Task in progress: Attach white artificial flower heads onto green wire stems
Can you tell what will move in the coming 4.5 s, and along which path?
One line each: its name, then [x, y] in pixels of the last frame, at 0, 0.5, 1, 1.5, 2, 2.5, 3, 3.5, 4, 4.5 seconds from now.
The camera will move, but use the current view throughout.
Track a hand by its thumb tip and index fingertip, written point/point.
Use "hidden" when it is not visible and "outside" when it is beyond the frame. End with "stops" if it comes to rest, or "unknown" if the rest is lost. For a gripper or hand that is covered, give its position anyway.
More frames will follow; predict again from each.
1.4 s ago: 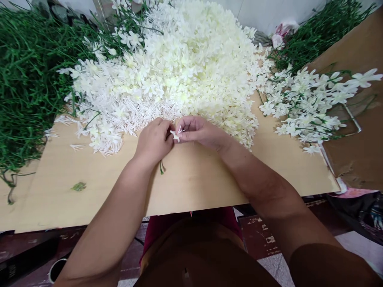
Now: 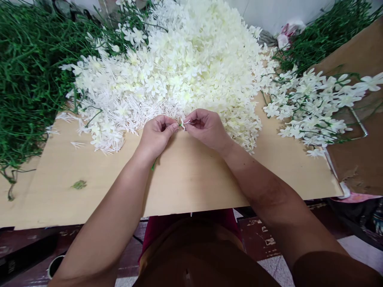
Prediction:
left hand: [179, 126]/[175, 127] [177, 128]/[175, 129] [179, 121]/[172, 122] [179, 125]/[176, 124] [176, 124]/[176, 122] [178, 127]/[176, 125] [184, 121]/[171, 135] [187, 122]/[173, 138] stops
right hand: [183, 126]/[186, 125] [181, 132]/[183, 131] [180, 126]/[187, 124] [176, 125]/[185, 121] [179, 121]/[183, 124] [177, 126]/[183, 131] [180, 126]/[184, 130] [181, 129]/[185, 133] stops

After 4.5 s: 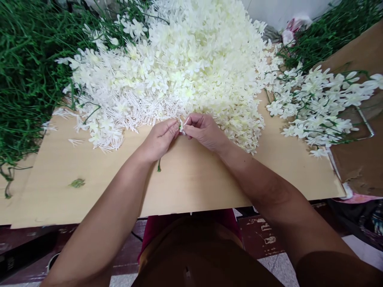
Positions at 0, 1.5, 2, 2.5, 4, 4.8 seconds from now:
green wire stem: [159, 163] [185, 103] [121, 148] [169, 158] stops
white flower head: [182, 125] [212, 99] [153, 164] [188, 175] [194, 167] [195, 168]
white flower head: hidden hidden hidden hidden [174, 113] [180, 120]
left hand: [189, 123]/[174, 139] [178, 125]/[183, 110] [111, 85]/[124, 86] [178, 129]/[176, 128] [177, 115]/[170, 113] [182, 118]/[180, 115]
right hand: [182, 129]/[187, 133] [208, 98]/[214, 106] [180, 138]/[179, 135] [182, 122]/[181, 126] [184, 115]/[186, 121] [183, 116]/[184, 122]

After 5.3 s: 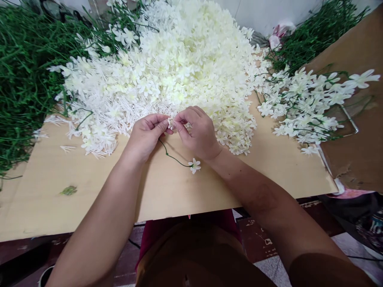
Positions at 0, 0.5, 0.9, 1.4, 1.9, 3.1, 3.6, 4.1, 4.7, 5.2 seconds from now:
green wire stem: [171, 156] [164, 165] stops
white flower head: [194, 165] [191, 173] stops
left hand: [174, 120]/[171, 120] [174, 123]/[167, 119] [173, 123]/[168, 119] [176, 124]/[172, 122] [174, 126]/[174, 108] [169, 132]/[173, 107] [169, 121]/[171, 118] [168, 121]/[167, 122] [172, 118]/[163, 123] [171, 116]/[162, 121]
right hand: [174, 119]/[177, 126] [174, 119]/[176, 124] [173, 119]/[174, 125] [173, 119]/[175, 124] [174, 119]/[175, 125] [173, 121]/[174, 128] [170, 118]/[178, 122] [165, 120]/[175, 122] [162, 128]/[172, 123] [161, 128]/[171, 127]

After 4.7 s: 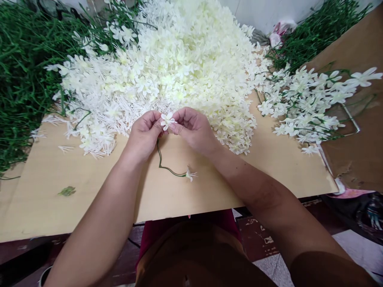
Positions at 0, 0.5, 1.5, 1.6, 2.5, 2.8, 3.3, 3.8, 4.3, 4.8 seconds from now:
left hand: [171, 117]/[162, 123] [170, 115]/[161, 121] [163, 123]/[163, 125] [163, 124]/[162, 126] [166, 129]/[165, 128] [166, 123]/[162, 125] [173, 122]/[167, 122] [168, 117]/[159, 123] [169, 122]/[161, 121] [170, 123]/[167, 123]
right hand: [160, 127]/[170, 123] [160, 128]/[170, 126] [159, 126]/[171, 126] [158, 126]/[172, 126] [166, 120]/[167, 128] [169, 122]/[161, 125] [172, 122]/[175, 122] [174, 112]/[183, 116] [172, 115]/[177, 119] [172, 121]/[176, 126]

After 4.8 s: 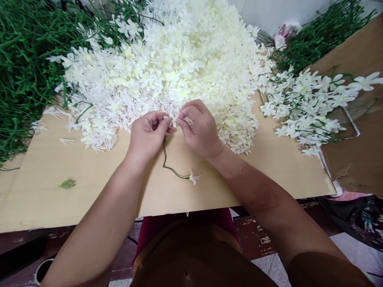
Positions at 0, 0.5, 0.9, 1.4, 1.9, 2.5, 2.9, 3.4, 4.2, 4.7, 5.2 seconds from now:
green wire stem: [166, 167] [166, 167] [167, 167] [167, 167] [167, 167] [143, 174] [170, 127] [156, 153] [148, 161] [150, 156] [146, 156]
white flower head: [193, 177] [193, 178] [193, 177] [194, 178] [194, 177] [147, 183] [142, 170] [147, 172] [149, 168] [148, 168] [144, 166]
left hand: [173, 119]/[170, 119] [172, 121]/[171, 120] [173, 118]/[173, 117] [175, 122]/[172, 124] [171, 125]/[168, 130] [165, 141]/[163, 144] [169, 129]/[168, 128] [175, 127]/[170, 129] [168, 125]/[165, 130] [175, 119]/[167, 129] [174, 121]/[166, 131]
right hand: [176, 118]/[179, 123] [178, 118]/[180, 123] [171, 119]/[179, 122] [172, 115]/[181, 117] [166, 123]/[174, 121] [164, 128]/[175, 126] [172, 123]/[180, 120] [170, 122]/[180, 123] [168, 126]/[176, 128] [166, 122]/[175, 121] [167, 125]/[174, 127]

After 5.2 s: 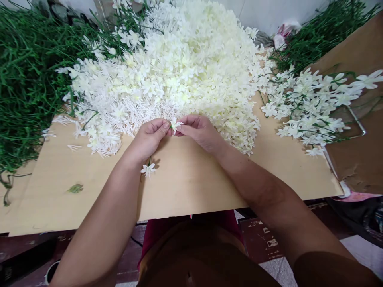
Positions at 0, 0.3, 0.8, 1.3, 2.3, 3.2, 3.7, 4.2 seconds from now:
green wire stem: [90, 119] [90, 119] [90, 119] [90, 119] [90, 119] [90, 119] [76, 112] [109, 111]
left hand: [175, 125]/[168, 135] [177, 127]/[169, 136] [178, 127]/[171, 136] [179, 128]/[173, 138] [180, 127]/[173, 141] [177, 125]/[182, 134] unknown
right hand: [169, 129]/[176, 131] [172, 133]/[178, 131] [173, 132]/[179, 131] [174, 134]/[180, 131] [176, 132]/[183, 130] unknown

